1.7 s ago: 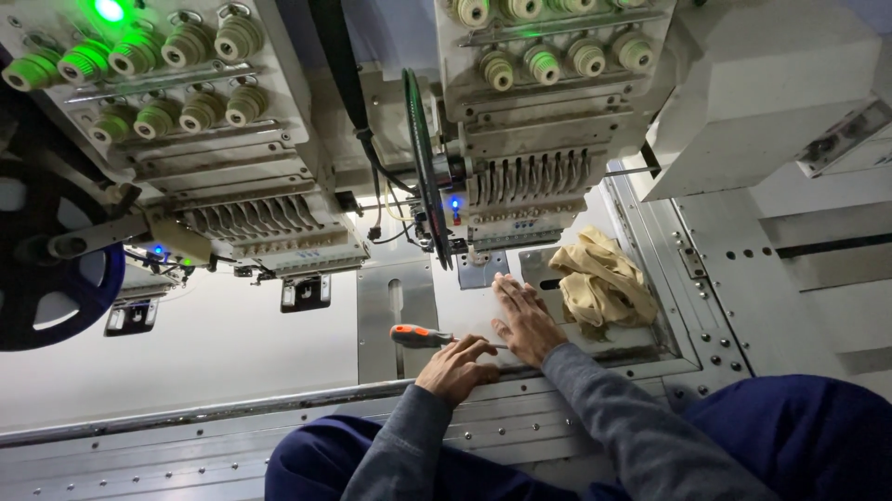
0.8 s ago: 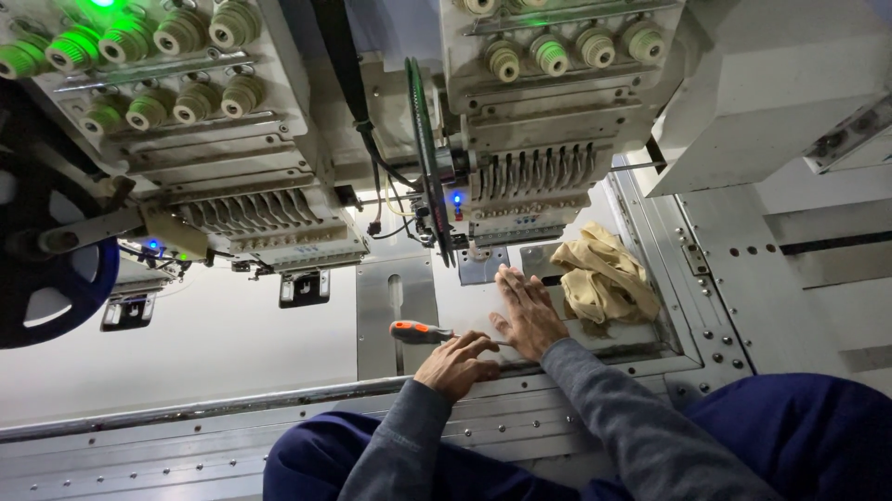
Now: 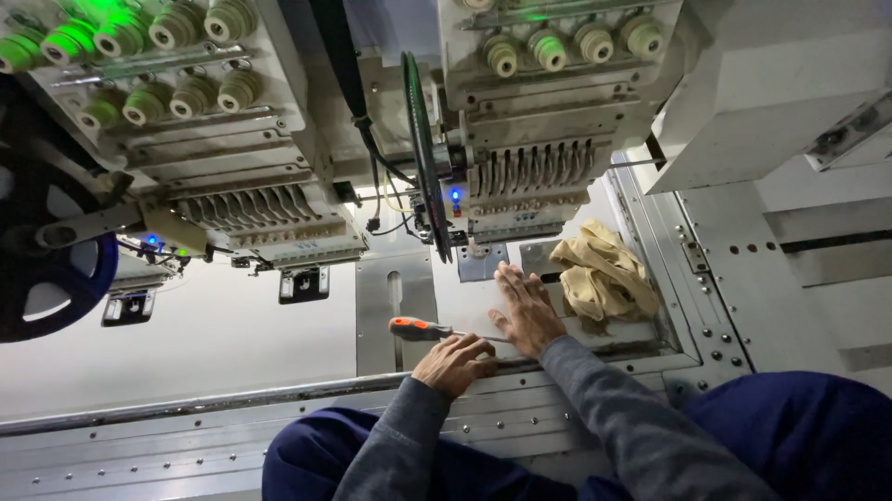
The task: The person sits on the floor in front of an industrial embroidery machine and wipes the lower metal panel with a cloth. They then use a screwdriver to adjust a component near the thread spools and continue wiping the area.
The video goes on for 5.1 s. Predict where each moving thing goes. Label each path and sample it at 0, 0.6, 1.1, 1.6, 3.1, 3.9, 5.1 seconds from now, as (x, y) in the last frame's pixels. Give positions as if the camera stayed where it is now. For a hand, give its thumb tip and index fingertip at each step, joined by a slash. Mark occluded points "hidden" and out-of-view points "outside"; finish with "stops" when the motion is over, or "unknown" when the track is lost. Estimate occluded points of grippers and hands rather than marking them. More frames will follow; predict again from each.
left hand: (493, 369)/(492, 365) (488, 358)/(486, 359) (468, 333)/(471, 332) (460, 313)/(465, 311) (473, 319)/(475, 313) (472, 319)/(475, 312) (475, 318)/(477, 305)
right hand: (487, 311)/(495, 273) (488, 312)/(488, 277) (484, 365)/(482, 368) (481, 326)/(478, 323) (503, 248)/(504, 245) stops

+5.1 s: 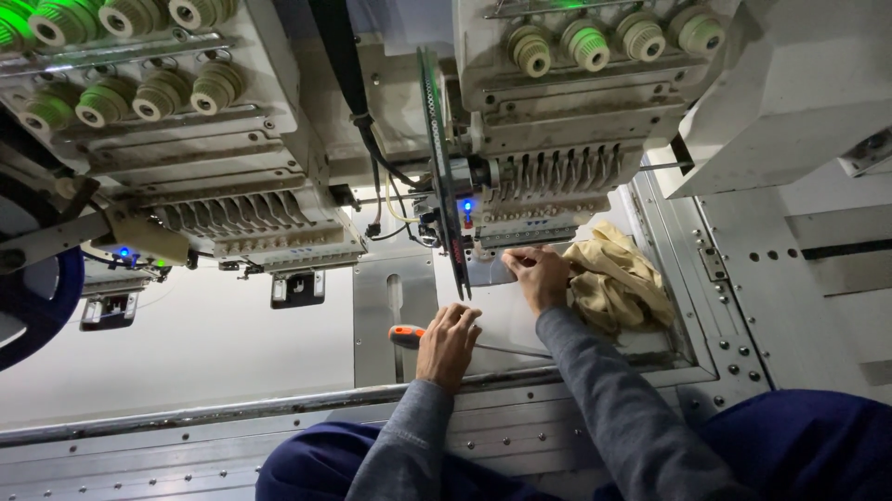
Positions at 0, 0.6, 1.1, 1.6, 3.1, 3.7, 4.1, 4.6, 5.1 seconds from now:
left hand: (479, 330)/(481, 316) (481, 328)/(481, 313) (506, 312)/(498, 282) (523, 312)/(504, 273) (468, 351)/(467, 326) stops

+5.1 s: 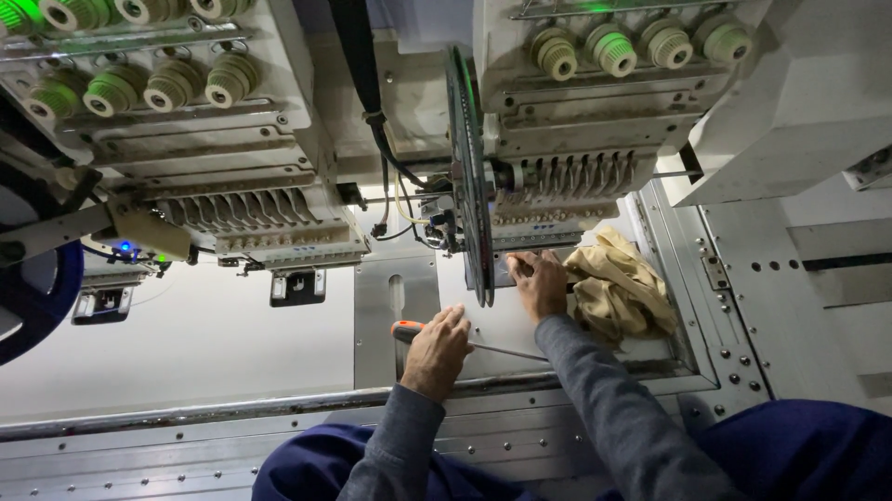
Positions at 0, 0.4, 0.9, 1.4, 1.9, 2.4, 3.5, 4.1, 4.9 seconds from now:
small metal screw: (477, 330) (477, 330) (477, 330) (477, 330) (477, 330) (477, 330) (477, 330) (478, 318) (479, 302)
left hand: (472, 349)/(468, 324) (478, 347)/(467, 325) (477, 346)/(469, 325) (477, 346)/(469, 324) (477, 346)/(468, 325) (477, 346)/(468, 324) (469, 336)/(469, 325) (480, 333)/(482, 330) (479, 298)/(480, 299)
right hand: (510, 259)/(513, 255) (507, 260)/(511, 256) (512, 264)/(515, 255) (508, 261)/(512, 257) (508, 261)/(513, 258) (506, 260)/(514, 257) (507, 261)/(518, 264) (523, 261)/(524, 267) (482, 302)/(482, 301)

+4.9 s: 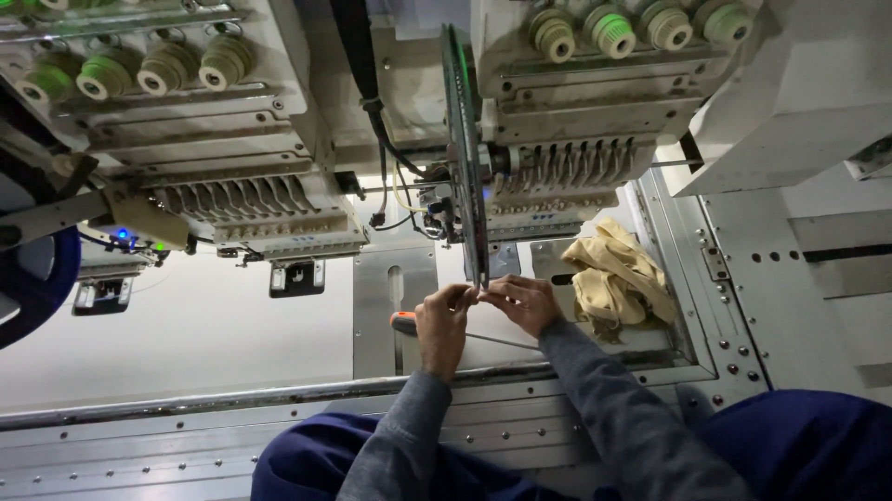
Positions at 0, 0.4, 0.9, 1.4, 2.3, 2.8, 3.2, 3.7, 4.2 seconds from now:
left hand: (477, 287)/(478, 288) (469, 292)/(475, 296) (473, 310)/(461, 294) (481, 317)/(467, 297) (481, 322)/(468, 313) stops
right hand: (480, 292)/(480, 290) (476, 292)/(476, 291) (493, 269)/(492, 265) (492, 282)/(500, 253) (494, 281)/(493, 256) (499, 264)/(495, 255) (501, 255)/(496, 256) stops

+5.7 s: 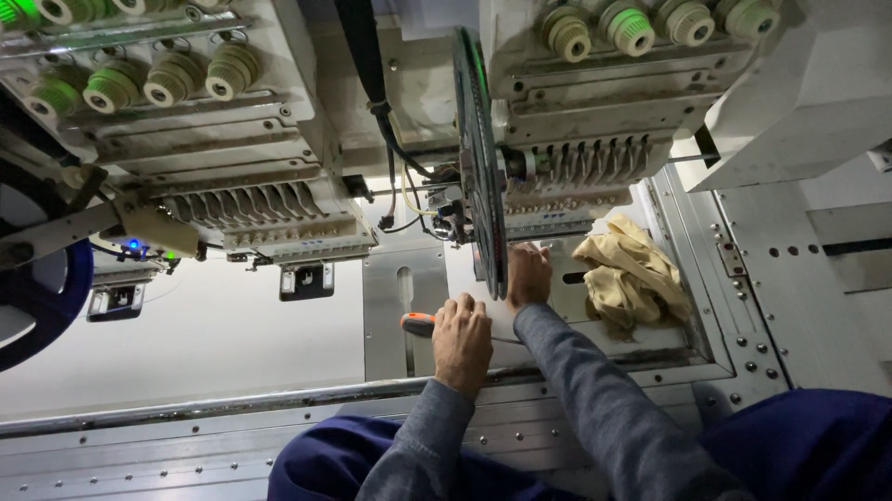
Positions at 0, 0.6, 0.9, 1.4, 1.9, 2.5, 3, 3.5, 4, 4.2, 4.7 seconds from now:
right hand: (514, 261)/(502, 265) (508, 257)/(497, 262) (499, 259)/(500, 264) (509, 276)/(505, 265) (509, 266)/(509, 255) (499, 264)/(504, 255) (511, 264)/(501, 259) (508, 259)/(501, 263) (509, 264)/(502, 260) (505, 269)/(505, 254) (507, 268)/(511, 247)

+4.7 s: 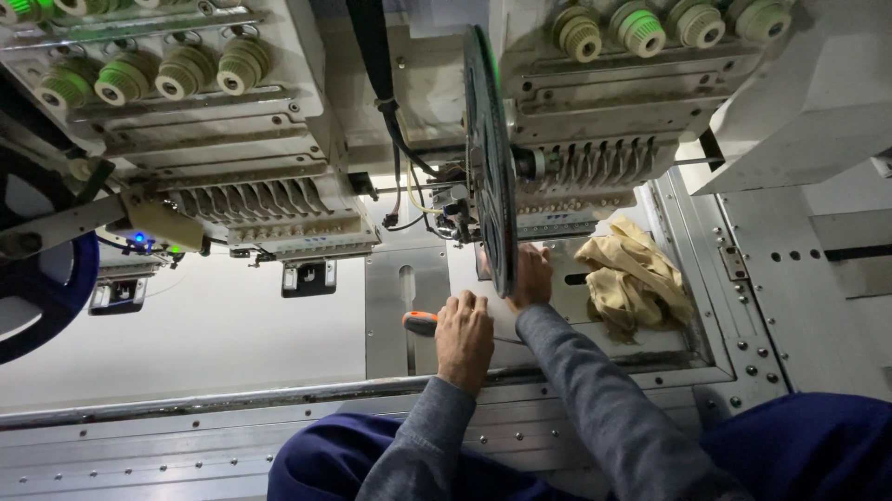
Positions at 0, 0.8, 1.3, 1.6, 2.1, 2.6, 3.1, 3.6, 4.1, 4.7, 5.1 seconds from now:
orange and grey screwdriver: (421, 323) (421, 323) (427, 323) (426, 322) (428, 321) (428, 323) (427, 319) (422, 330) (528, 293) (593, 217) (550, 207)
left hand: (488, 323)/(483, 312) (504, 339)/(488, 315) (498, 344)/(497, 335) (499, 342)/(497, 335) (499, 343)/(497, 334) (499, 342)/(496, 334) (500, 343)/(497, 333) (498, 327)/(501, 321) (548, 334)/(547, 326) (553, 252)/(554, 243) (555, 235)/(554, 233)
right hand: (509, 265)/(513, 245) (503, 264)/(505, 253) (513, 264)/(511, 254) (513, 254)/(512, 248) (519, 248)/(526, 249) (501, 269)/(503, 255) (512, 267)/(507, 258) (503, 331)/(496, 320) (544, 294)/(544, 291) (565, 244)/(573, 191) (555, 237)/(553, 182)

